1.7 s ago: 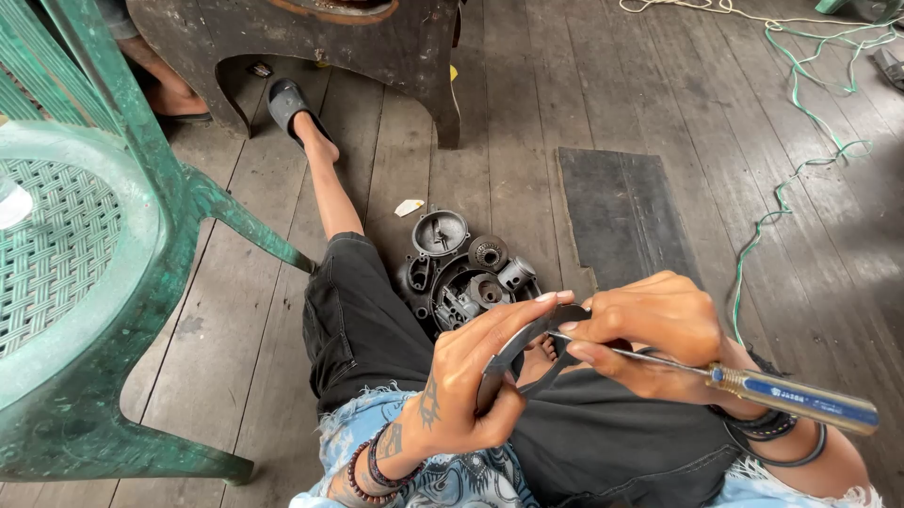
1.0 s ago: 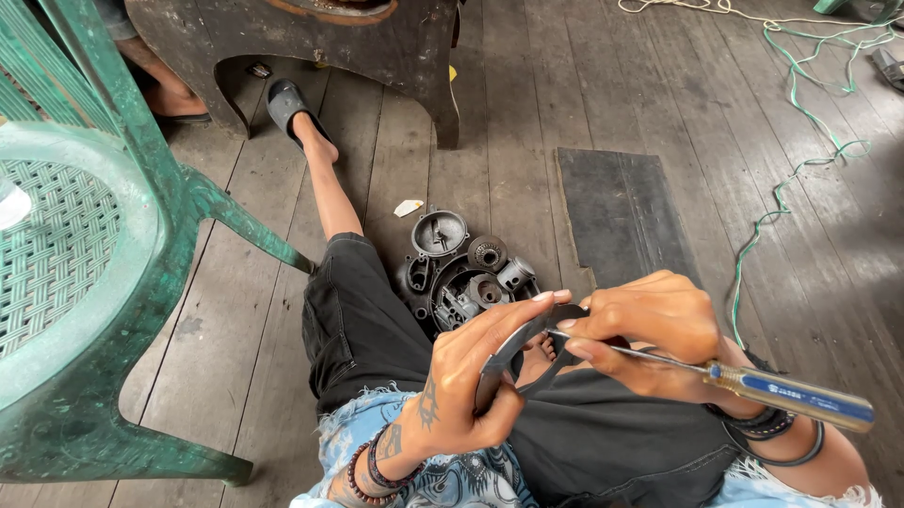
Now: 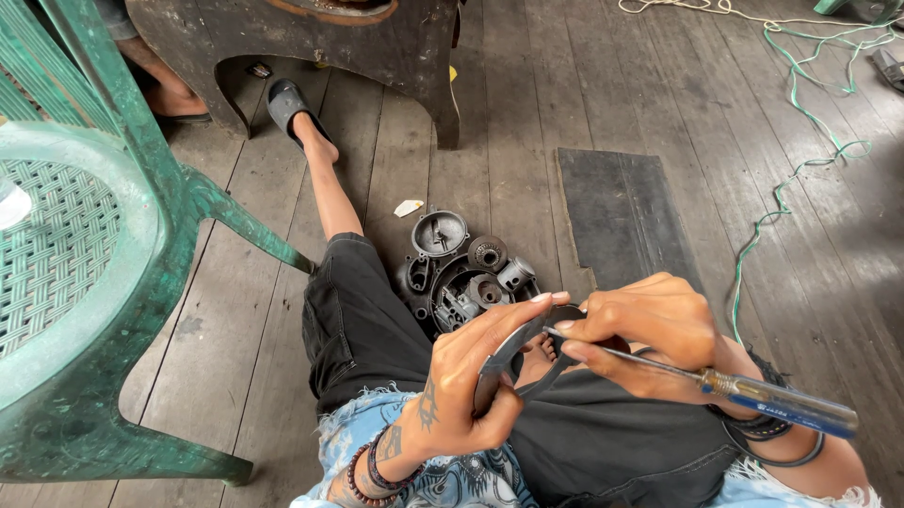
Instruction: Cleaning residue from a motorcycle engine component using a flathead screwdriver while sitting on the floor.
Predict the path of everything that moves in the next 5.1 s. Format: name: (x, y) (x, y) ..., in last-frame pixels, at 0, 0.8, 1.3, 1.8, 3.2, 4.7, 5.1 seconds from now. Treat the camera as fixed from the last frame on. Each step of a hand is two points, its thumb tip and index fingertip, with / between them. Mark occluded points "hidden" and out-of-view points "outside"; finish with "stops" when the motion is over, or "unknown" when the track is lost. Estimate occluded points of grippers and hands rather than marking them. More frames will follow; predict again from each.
blue-handled flathead screwdriver: (702, 378) (704, 380) (710, 375) (705, 370) (709, 373) (690, 390) (690, 395)

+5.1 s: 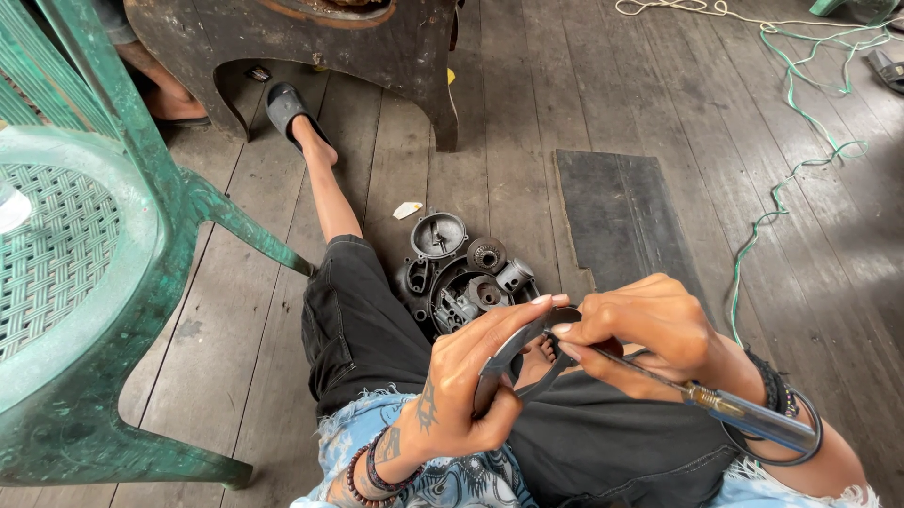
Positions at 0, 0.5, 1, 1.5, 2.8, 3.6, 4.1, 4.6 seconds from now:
left hand: (510, 388)/(546, 304) (503, 392)/(547, 302) (507, 393)/(551, 308) (507, 392)/(545, 311) (526, 395)/(562, 326) (516, 400)/(540, 293) (514, 403)/(546, 297) (516, 411)/(547, 299)
right hand: (570, 348)/(577, 346) (567, 351)/(576, 346) (569, 354)/(578, 354) (573, 349)/(589, 343) (580, 331)/(602, 333) (575, 338)/(593, 337) (576, 343)/(594, 343) (573, 353)/(594, 352)

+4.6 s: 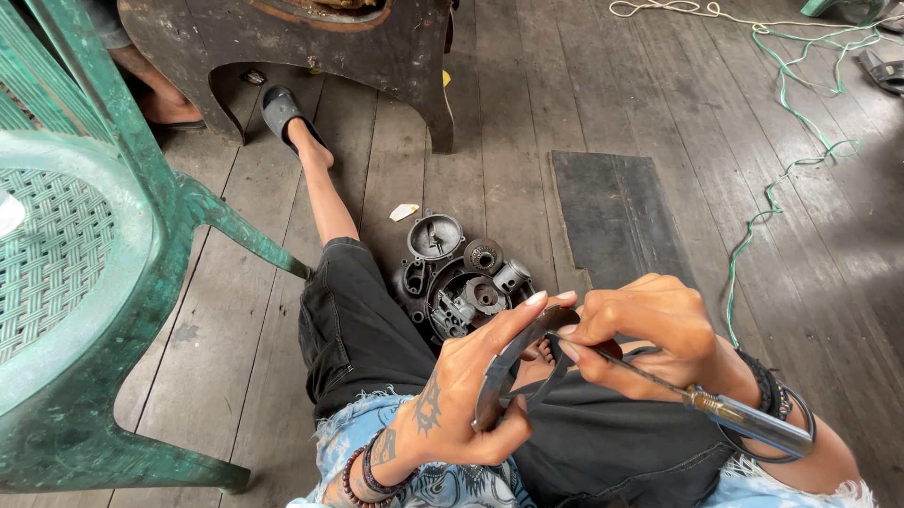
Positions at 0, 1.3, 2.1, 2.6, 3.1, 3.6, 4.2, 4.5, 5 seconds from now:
blue-handled flathead screwdriver: (688, 395) (676, 382) (681, 384) (682, 390) (697, 383) (657, 399) (705, 354) (699, 352) (706, 349)
left hand: (513, 409)/(542, 298) (518, 396)/(533, 290) (515, 398)/(535, 288) (517, 402)/(550, 305) (515, 405)/(540, 315) (506, 399)/(529, 314) stops
right hand: (569, 351)/(590, 350) (567, 331)/(582, 331) (571, 335)/(585, 334) (564, 352)/(586, 351) (578, 353)/(594, 337) (575, 363)/(557, 342) (577, 349)/(580, 329) (578, 359)/(590, 345) (576, 348)/(604, 343)

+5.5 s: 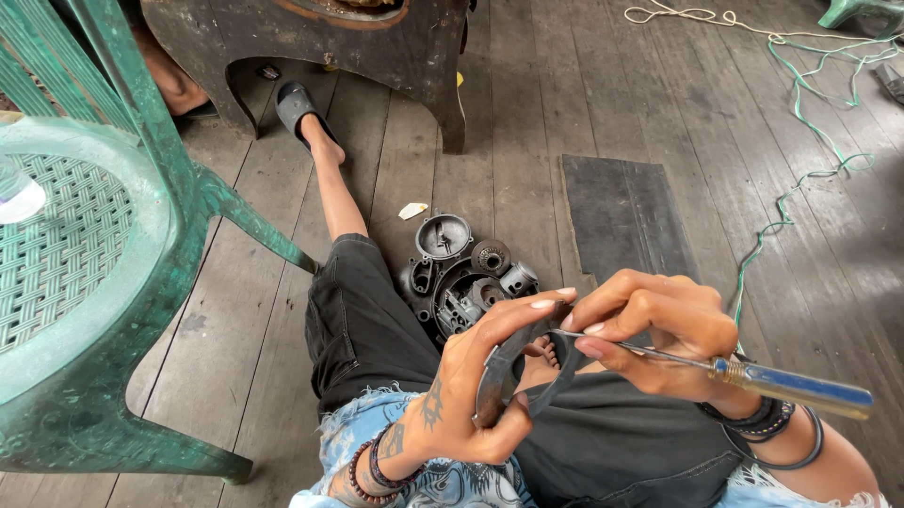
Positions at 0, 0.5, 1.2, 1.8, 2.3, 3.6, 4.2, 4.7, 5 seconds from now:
right hand: (580, 351)/(615, 351) (581, 344)/(614, 342) (583, 349)/(616, 350) (583, 344)/(616, 345) (582, 344)/(609, 345) (585, 324)/(622, 331) (578, 341)/(603, 340) (584, 336)/(620, 340) (588, 339)/(616, 340)

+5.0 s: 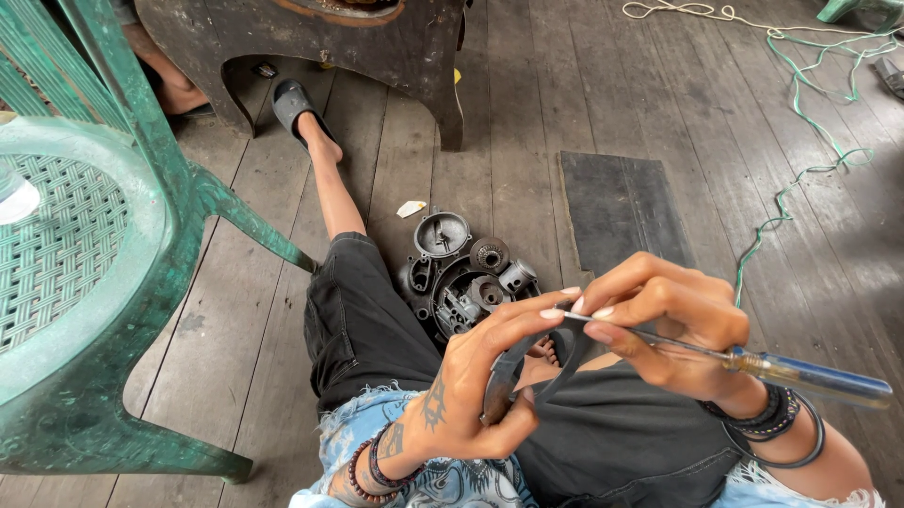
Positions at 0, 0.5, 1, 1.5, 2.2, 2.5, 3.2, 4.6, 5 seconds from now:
right hand: (589, 336)/(617, 336) (587, 337)/(618, 341) (582, 344)/(604, 343) (592, 337)/(622, 341) (586, 337)/(616, 339) (582, 346)/(604, 344) (576, 349)/(602, 350) (585, 339)/(611, 341) (585, 336)/(609, 338)

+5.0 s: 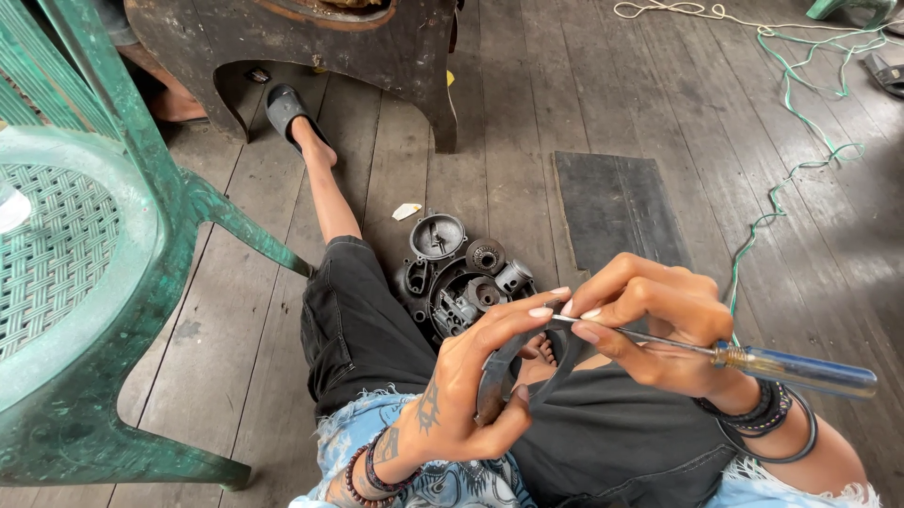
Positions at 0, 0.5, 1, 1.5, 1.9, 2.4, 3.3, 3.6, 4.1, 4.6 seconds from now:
blue-handled flathead screwdriver: (715, 354) (712, 358) (712, 361) (715, 356) (712, 357) (711, 363) (714, 366) (713, 364) (722, 370) (701, 379)
right hand: (579, 335)/(602, 336) (574, 344)/(598, 343) (575, 347)/(603, 349) (578, 341)/(601, 341) (577, 343)/(601, 343) (574, 347)/(604, 349) (575, 348)/(606, 352) (575, 348)/(602, 349) (581, 359)/(601, 356) (568, 356)/(591, 356)

